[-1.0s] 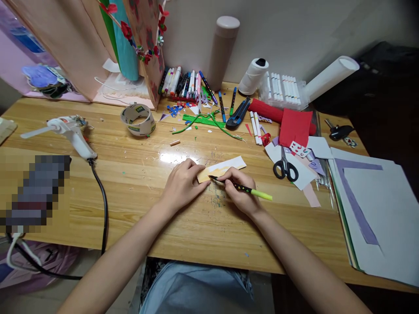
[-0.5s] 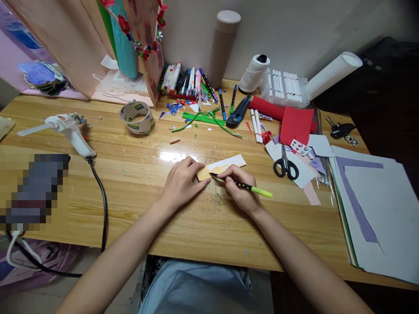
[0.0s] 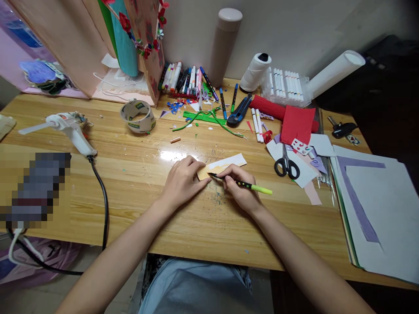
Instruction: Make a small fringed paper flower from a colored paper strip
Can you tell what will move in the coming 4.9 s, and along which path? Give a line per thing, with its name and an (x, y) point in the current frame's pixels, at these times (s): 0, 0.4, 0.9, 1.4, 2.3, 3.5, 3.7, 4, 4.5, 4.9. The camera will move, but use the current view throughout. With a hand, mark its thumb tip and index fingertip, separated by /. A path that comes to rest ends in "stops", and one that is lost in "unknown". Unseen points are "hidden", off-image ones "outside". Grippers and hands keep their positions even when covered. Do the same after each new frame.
black marker with yellow-green cap: (240, 183) (231, 182) (231, 180) (232, 181) (243, 179) (239, 176) (232, 183) (233, 182) (240, 179) (237, 181)
right hand: (223, 177)/(218, 179) (217, 178)/(210, 178) (217, 177)/(211, 178) (218, 177)/(212, 178) (228, 171)/(222, 169) (223, 173)/(220, 168) (222, 176)/(217, 170) stops

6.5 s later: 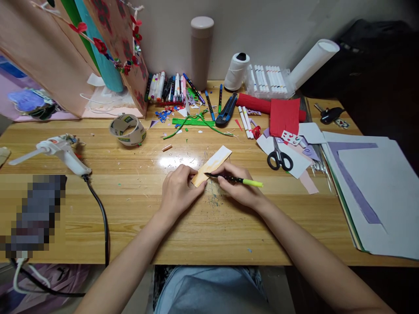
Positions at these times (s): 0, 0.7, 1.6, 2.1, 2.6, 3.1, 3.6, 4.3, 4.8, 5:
black marker with yellow-green cap: (234, 179) (241, 169) (242, 165) (239, 166) (239, 169) (234, 173) (242, 169) (240, 171) (252, 159) (253, 156)
left hand: (202, 181)/(197, 176) (201, 181)/(197, 175) (201, 181)/(197, 176) (201, 182)/(198, 176) (201, 181)/(198, 176) (201, 181)/(198, 175) (201, 181)/(198, 175) (201, 181)/(198, 175) (209, 186)/(201, 174) (211, 187)/(208, 178)
right hand: (219, 177)/(214, 175) (227, 164)/(221, 158) (227, 164)/(224, 161) (228, 162)/(225, 160) (225, 168)/(221, 166) (223, 170)/(219, 167) (227, 167)/(224, 165) (226, 168)/(224, 168) (236, 154)/(232, 148) (238, 152)/(233, 146)

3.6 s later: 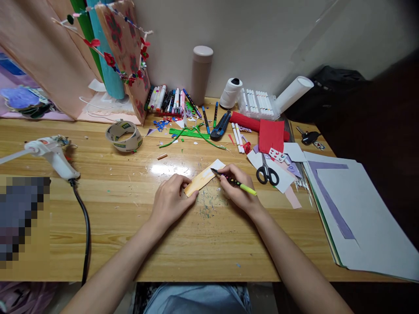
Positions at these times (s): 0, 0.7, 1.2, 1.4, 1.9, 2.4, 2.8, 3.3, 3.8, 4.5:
white and orange paper strip: (204, 177) (204, 178) (204, 179) (210, 181) (213, 183) stops
black marker with yellow-green cap: (234, 181) (232, 184) (243, 173) (244, 170) (242, 164) (234, 154) stops
left hand: (194, 192)/(192, 186) (194, 192)/(192, 186) (202, 197)/(194, 185) (204, 198)/(201, 189) (208, 202)/(211, 187) (223, 184)/(218, 178) (218, 181)/(219, 174) (221, 185)/(218, 175) stops
right hand: (219, 179)/(217, 177) (219, 180)/(217, 180) (229, 168)/(225, 161) (231, 165)/(226, 159) (220, 157)/(222, 160) (212, 151)/(219, 158) stops

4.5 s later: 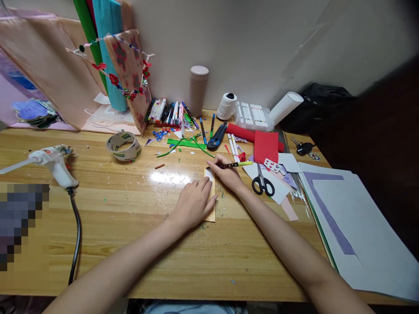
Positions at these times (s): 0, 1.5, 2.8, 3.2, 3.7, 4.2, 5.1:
left hand: (216, 196)/(213, 185) (219, 205)/(214, 191) (220, 207)/(213, 195) (220, 208)/(213, 195) (220, 210)/(215, 194) stops
right hand: (209, 162)/(216, 169) (209, 166)/(217, 173) (208, 169)/(218, 175) (210, 169)/(220, 175) stops

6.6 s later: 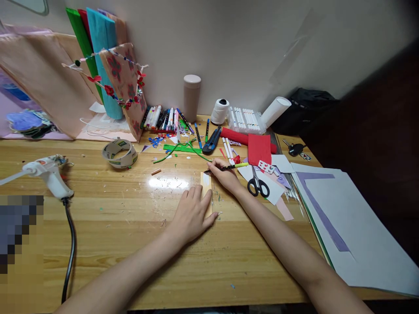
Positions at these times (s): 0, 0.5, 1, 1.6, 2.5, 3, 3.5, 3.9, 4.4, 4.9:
white and orange paper strip: (207, 192) (207, 192) (206, 192) (207, 192) (206, 192) (206, 192) (207, 201) stops

